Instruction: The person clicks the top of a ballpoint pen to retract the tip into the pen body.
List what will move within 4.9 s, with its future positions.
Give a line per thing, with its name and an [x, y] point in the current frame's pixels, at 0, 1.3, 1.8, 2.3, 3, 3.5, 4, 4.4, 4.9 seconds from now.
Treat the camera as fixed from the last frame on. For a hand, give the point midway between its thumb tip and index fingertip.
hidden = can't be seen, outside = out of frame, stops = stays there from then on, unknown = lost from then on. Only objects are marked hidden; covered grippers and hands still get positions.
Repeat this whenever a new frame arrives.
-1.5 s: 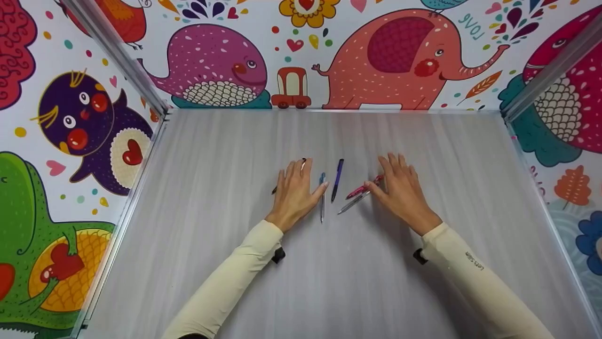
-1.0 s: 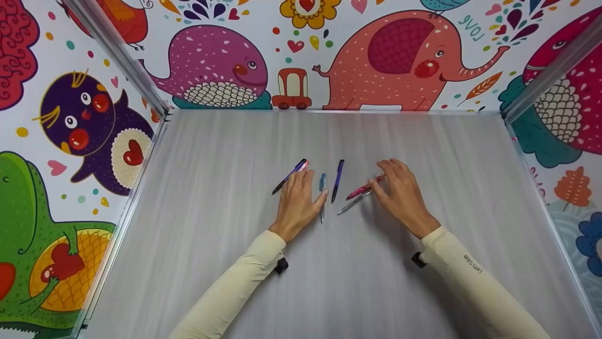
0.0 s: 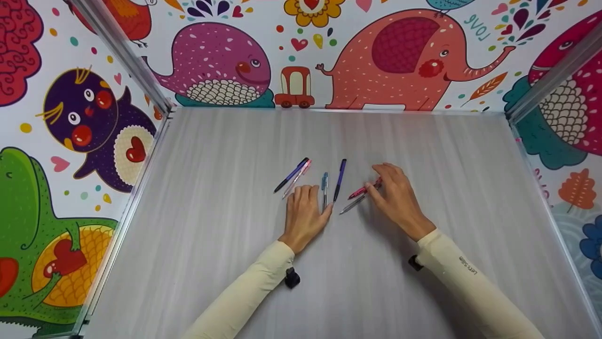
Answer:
light blue clear pen: [325, 193] [324, 192] [331, 191] [340, 192] [350, 195] [352, 197] stops
left hand: [325, 201] [319, 205] [325, 205] [334, 207] [342, 209] [345, 213] [347, 215] [350, 217] [355, 218]
right hand: [369, 181] [370, 184] [368, 185] [365, 185] [363, 186] [362, 187] [361, 186] [358, 188] [355, 191]

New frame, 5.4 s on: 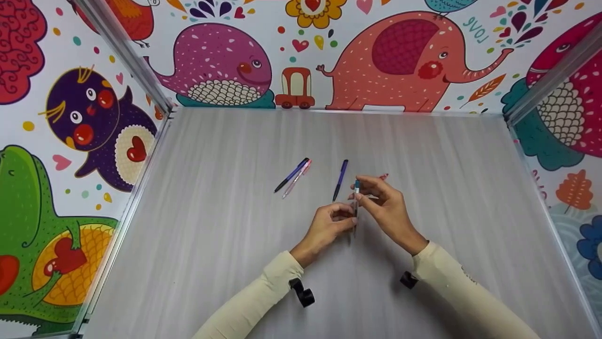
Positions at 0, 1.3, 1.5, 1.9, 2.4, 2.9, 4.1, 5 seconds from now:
light blue clear pen: [357, 201] [359, 199] [359, 200] [355, 202] [348, 205] [328, 208] [277, 194] [262, 188]
left hand: [357, 222] [358, 220] [354, 219] [348, 219] [340, 218] [323, 217] [274, 202] [259, 196]
right hand: [355, 191] [360, 190] [361, 192] [361, 197] [358, 199] [359, 199] [365, 203] [369, 205]

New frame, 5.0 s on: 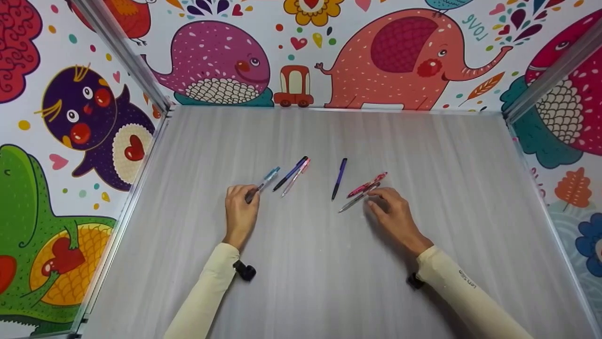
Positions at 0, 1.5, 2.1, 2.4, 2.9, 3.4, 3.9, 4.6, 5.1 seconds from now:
left hand: [258, 195] [285, 198] [320, 207] [330, 208] [342, 210] [346, 208] [349, 208] stops
right hand: [368, 203] [376, 193] [380, 192] [380, 192] [380, 192] [379, 192] [377, 191] stops

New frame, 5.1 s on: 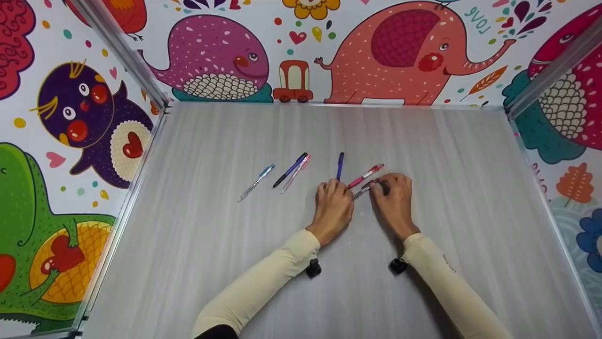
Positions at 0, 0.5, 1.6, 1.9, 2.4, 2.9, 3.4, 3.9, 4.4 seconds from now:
left hand: [350, 200] [348, 201] [352, 205] [352, 206] [353, 211] [353, 214] stops
right hand: [374, 188] [374, 187] [359, 179] [357, 179] [355, 182] [354, 185] stops

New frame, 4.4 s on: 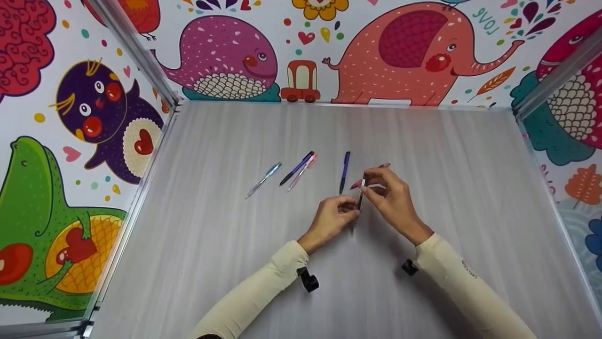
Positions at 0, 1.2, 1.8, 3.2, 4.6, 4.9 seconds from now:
black and clear pen: [361, 193] [348, 197] [340, 202] [331, 206] stops
left hand: [359, 214] [338, 212] [327, 212] [316, 215] [311, 202] [307, 194]
right hand: [362, 186] [359, 194] [358, 205] [348, 207] [347, 205] [346, 200]

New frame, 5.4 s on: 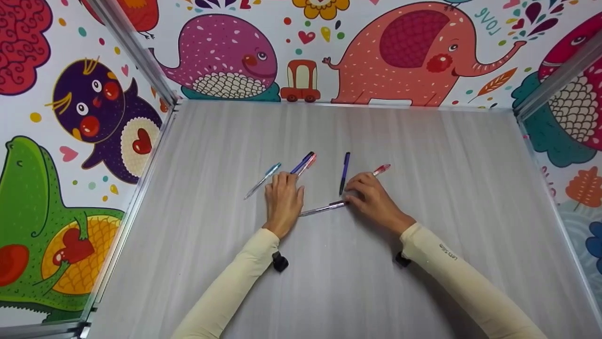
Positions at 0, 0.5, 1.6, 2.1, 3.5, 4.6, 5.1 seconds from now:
pink clear pen: [305, 169] [306, 168] [317, 173] [328, 180] [342, 190] [349, 191] [350, 193]
left hand: [301, 187] [301, 183] [313, 182] [322, 190] [334, 203] [348, 209] [350, 211]
right hand: [345, 200] [345, 201] [350, 187] [355, 185] stops

